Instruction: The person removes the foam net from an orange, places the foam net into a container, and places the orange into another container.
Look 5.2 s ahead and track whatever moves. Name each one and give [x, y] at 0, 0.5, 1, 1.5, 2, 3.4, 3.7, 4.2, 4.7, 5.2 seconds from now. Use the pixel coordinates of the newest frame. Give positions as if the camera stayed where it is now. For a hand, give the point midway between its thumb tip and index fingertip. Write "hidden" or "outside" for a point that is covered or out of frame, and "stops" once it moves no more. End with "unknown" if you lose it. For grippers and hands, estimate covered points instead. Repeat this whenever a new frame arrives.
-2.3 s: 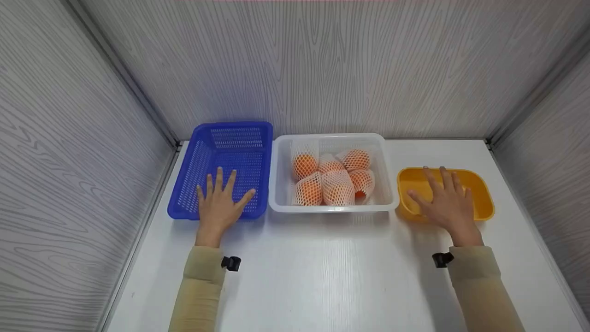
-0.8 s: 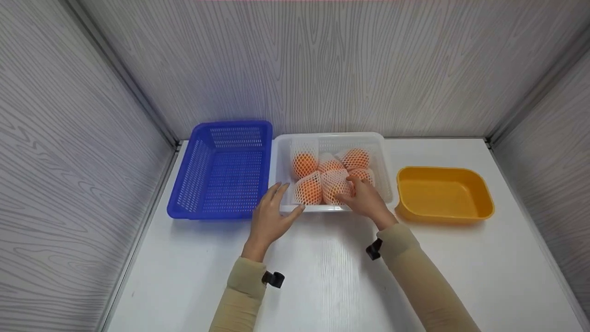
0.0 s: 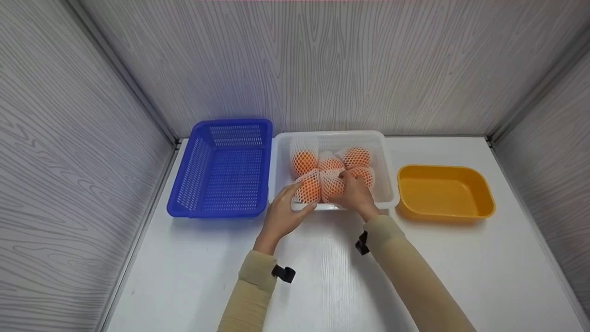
orange: [334, 186] [337, 185] [327, 190] [328, 217] [328, 239] [329, 247] stops
white foam net: [333, 184] [337, 181] [327, 187] [328, 214] [328, 237] [330, 243] [329, 243] [329, 241] stops
left hand: [304, 188] [309, 182] [312, 184] [318, 212] [319, 233] [325, 232] stops
right hand: [329, 183] [337, 175] [328, 184] [330, 211] [330, 229] [331, 234] [330, 233] [330, 232] [330, 229] [330, 227]

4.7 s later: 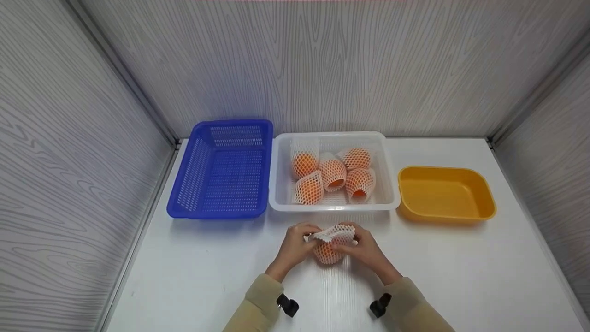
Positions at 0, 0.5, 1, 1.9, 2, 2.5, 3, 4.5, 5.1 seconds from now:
orange: [329, 250] [331, 248] [330, 245] [328, 249] [328, 249] [330, 251] [332, 252] [328, 248] [304, 229]
white foam net: [332, 243] [333, 240] [334, 235] [369, 197] [378, 192] [420, 185] [424, 188] [425, 195] [425, 195]
left hand: [320, 232] [324, 230] [325, 231] [329, 243] [329, 243] [332, 245] [334, 246] [331, 241] [307, 222]
right hand: [330, 231] [331, 228] [331, 228] [368, 195] [378, 190] [422, 176] [428, 183] [420, 176] [392, 180]

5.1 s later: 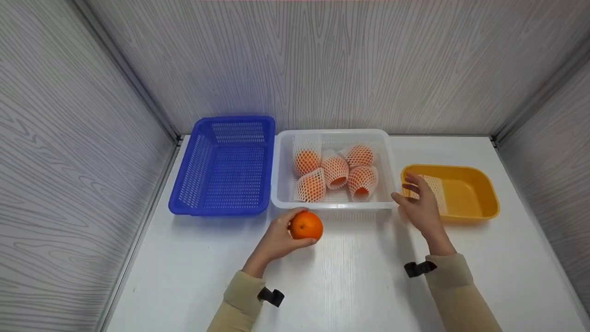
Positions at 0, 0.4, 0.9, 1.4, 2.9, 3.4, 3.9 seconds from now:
orange: [306, 227] [272, 204] [242, 183] [228, 166] [217, 184] stops
left hand: [309, 220] [274, 196] [243, 173] [229, 156] [212, 173] [204, 165] [214, 152]
right hand: [395, 179] [371, 183] [336, 190] [304, 201] [272, 209] [279, 204] [302, 188]

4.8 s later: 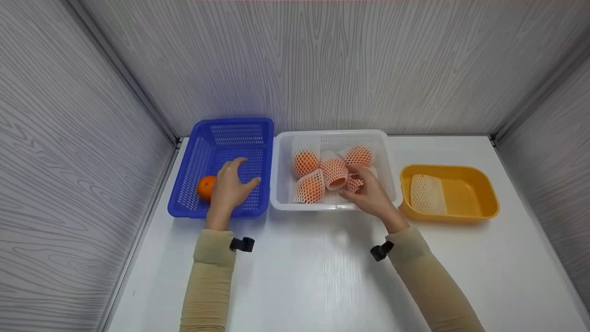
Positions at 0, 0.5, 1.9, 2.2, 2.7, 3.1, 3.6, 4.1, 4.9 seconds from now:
orange: [360, 182] [360, 182] [357, 187] [357, 188] [359, 188] [361, 181] [360, 181] [347, 213] [336, 241]
white foam net: [360, 181] [360, 181] [356, 186] [356, 187] [357, 187] [360, 182] [359, 178] [347, 212] [335, 238]
left hand: [249, 164] [270, 184] [283, 202] [283, 202] [282, 203] [282, 203] [282, 203] [286, 203] [314, 228]
right hand: [338, 174] [351, 172] [351, 179] [350, 180] [353, 177] [355, 173] [355, 173] [345, 204] [333, 230]

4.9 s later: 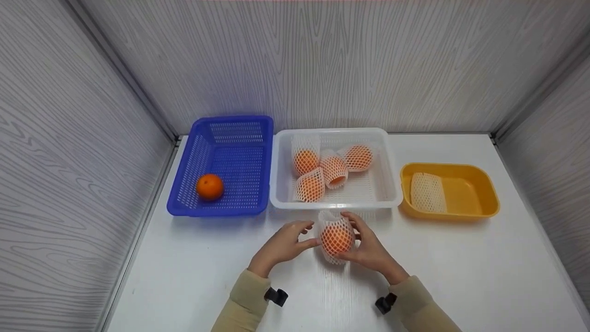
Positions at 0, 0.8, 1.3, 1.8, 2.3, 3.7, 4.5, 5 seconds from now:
orange: [336, 240] [337, 244] [336, 249] stops
white foam net: [336, 237] [337, 241] [336, 247] [335, 250] [336, 250] [334, 248] stops
left hand: [314, 226] [329, 232] [330, 237] [328, 237] [329, 237] [324, 234] [322, 237] [328, 239]

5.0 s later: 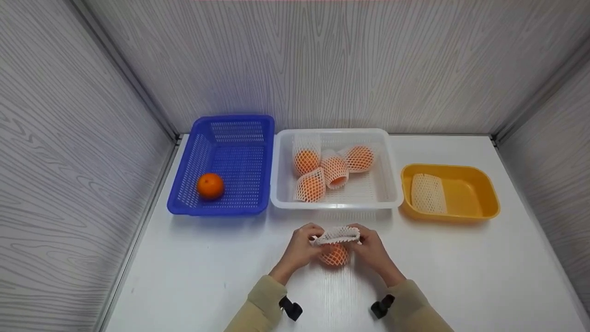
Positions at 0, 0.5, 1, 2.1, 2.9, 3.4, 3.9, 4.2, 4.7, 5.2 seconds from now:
white foam net: [335, 244] [336, 240] [340, 230] [417, 186] [463, 189] [460, 190] [456, 193] [460, 196] stops
right hand: [337, 231] [338, 231] [342, 220] [420, 182] [471, 182] [466, 186] [464, 183] [460, 176] [429, 173] [391, 184]

